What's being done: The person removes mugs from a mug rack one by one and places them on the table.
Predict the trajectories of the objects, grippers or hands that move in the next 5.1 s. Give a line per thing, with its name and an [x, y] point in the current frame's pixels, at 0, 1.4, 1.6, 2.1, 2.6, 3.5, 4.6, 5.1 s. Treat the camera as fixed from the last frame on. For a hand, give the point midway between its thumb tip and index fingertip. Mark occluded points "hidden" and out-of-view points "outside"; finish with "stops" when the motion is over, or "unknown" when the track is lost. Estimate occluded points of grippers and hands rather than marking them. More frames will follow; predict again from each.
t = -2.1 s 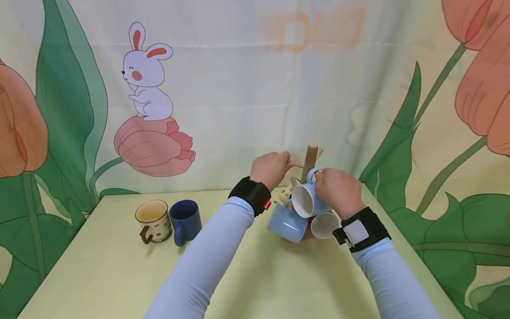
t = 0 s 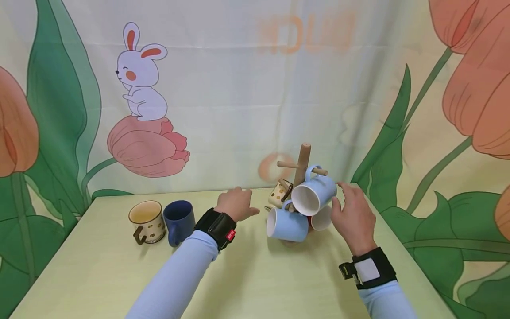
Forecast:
light blue mug: [314, 194] [309, 194] [314, 192] [319, 192] [308, 193] [261, 237] [257, 263] [247, 241]
left hand: [248, 202] [229, 254] [228, 257] [225, 257] [226, 249] [233, 218] [234, 246] [228, 236]
right hand: [322, 187] [300, 195] [304, 193] [306, 191] [295, 190] [254, 220] [252, 239] [258, 219]

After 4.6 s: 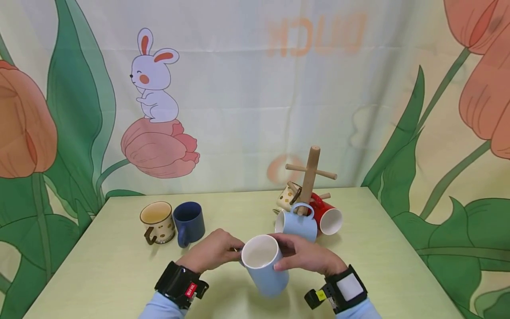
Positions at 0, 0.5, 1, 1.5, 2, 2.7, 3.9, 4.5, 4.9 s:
light blue mug: [265, 265] [256, 243] [238, 221] [224, 216] [218, 218] stops
left hand: [242, 247] [236, 237] [224, 225] [218, 221] [215, 223] [215, 224] [238, 204] [251, 213] [255, 214]
right hand: [260, 241] [267, 221] [277, 212] [280, 213] [281, 214] [281, 215] [293, 207] [289, 211] [289, 209]

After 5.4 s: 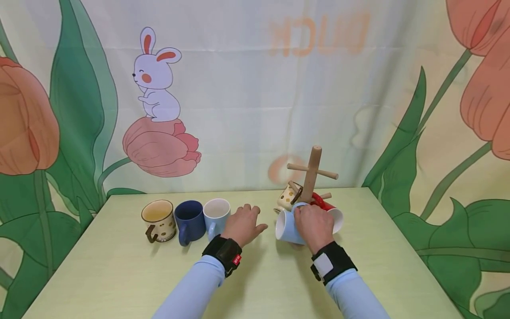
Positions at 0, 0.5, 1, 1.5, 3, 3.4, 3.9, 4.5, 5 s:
light blue mug: [290, 225] [290, 226] [293, 228] [298, 231] [313, 230] [316, 229] stops
left hand: [256, 213] [256, 214] [257, 212] [261, 202] [276, 194] [276, 195] [276, 195] [272, 197] [258, 208]
right hand: [289, 208] [288, 207] [292, 209] [297, 208] [307, 203] [309, 200] [310, 199] [313, 198] [326, 204]

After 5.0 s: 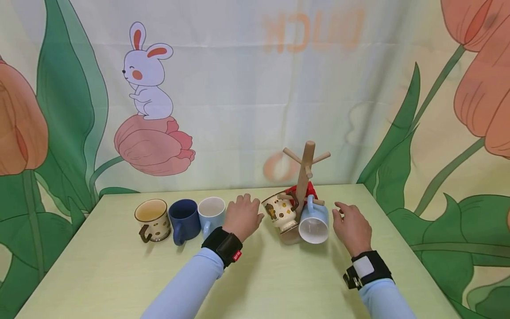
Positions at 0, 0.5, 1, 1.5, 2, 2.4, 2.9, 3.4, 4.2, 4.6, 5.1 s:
light blue mug: [314, 224] [314, 224] [314, 225] [312, 224] [316, 223] [320, 225] [317, 234] [294, 256] [278, 285] [275, 284] [262, 269]
left hand: [253, 206] [246, 223] [243, 231] [243, 232] [242, 233] [241, 237] [240, 241] [256, 235] [259, 259] [251, 264] [241, 258]
right hand: [321, 202] [316, 212] [307, 218] [303, 220] [306, 218] [306, 219] [303, 224] [285, 242] [270, 266] [269, 263] [275, 244]

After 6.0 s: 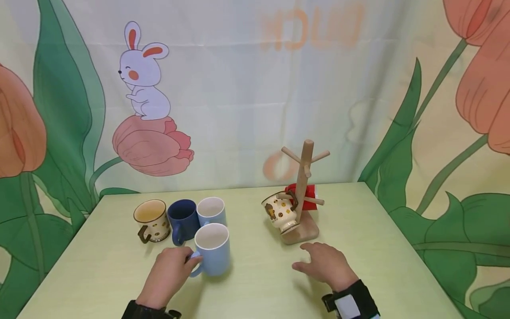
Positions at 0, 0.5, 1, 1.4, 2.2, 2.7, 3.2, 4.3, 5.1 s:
light blue mug: [212, 249] [177, 254] [144, 256] [138, 260] [132, 261] stops
left hand: [200, 251] [169, 257] [143, 260] [138, 264] [141, 257] [174, 234] [213, 220] [266, 198] [272, 194]
right hand: [288, 247] [289, 244] [288, 244] [288, 244] [288, 245] [292, 240] [297, 234] [304, 201] [304, 200]

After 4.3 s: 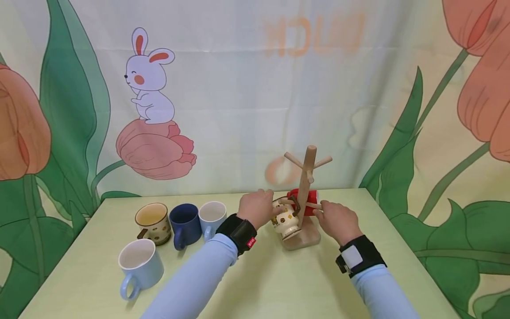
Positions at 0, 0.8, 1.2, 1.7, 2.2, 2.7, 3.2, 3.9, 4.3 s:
left hand: [269, 202] [274, 199] [274, 198] [274, 202] [276, 205] [283, 208] [281, 209] [259, 198] [259, 198]
right hand: [306, 206] [306, 205] [306, 205] [305, 200] [304, 197] [304, 193] [304, 192] [279, 210] [282, 208]

